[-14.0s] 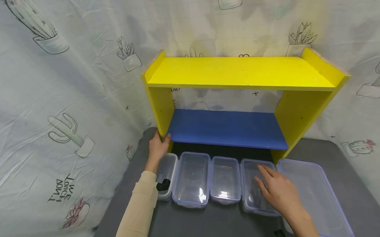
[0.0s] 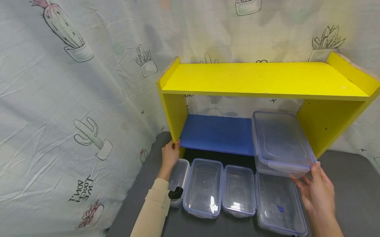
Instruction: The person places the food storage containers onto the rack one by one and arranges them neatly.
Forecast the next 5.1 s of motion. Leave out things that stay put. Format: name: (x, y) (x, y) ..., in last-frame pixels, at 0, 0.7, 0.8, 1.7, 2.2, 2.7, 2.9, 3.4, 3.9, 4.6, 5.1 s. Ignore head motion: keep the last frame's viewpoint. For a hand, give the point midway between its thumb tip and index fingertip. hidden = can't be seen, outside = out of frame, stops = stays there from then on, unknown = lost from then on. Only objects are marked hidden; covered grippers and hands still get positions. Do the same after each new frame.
large clear lidded container: (282, 142) (280, 137) (279, 137) (279, 136) (278, 132) (277, 130) stops
right hand: (312, 162) (307, 156) (307, 155) (276, 160) (275, 156) (275, 153) (274, 152) (273, 152) (295, 157) (299, 178) (297, 190)

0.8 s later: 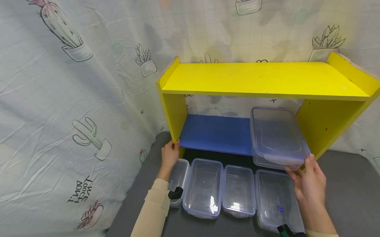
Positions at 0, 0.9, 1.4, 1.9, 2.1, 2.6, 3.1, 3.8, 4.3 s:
large clear lidded container: (279, 137) (279, 136) (278, 133) (277, 130) stops
right hand: (307, 155) (276, 160) (275, 156) (275, 153) (274, 152) (273, 153) (296, 157) (299, 178) (297, 190)

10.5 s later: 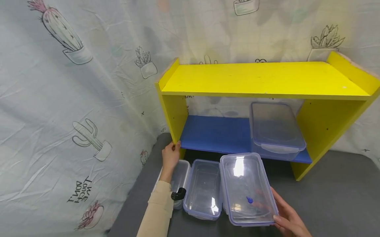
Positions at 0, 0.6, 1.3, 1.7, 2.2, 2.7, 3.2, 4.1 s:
clear container with blue lid valve: (247, 189) (242, 181) (234, 171) (231, 168) (231, 163) (231, 157) (231, 152) (232, 146)
right hand: (270, 200) (263, 192) (253, 183) (250, 179) (248, 175) (248, 170) (249, 165) (249, 157)

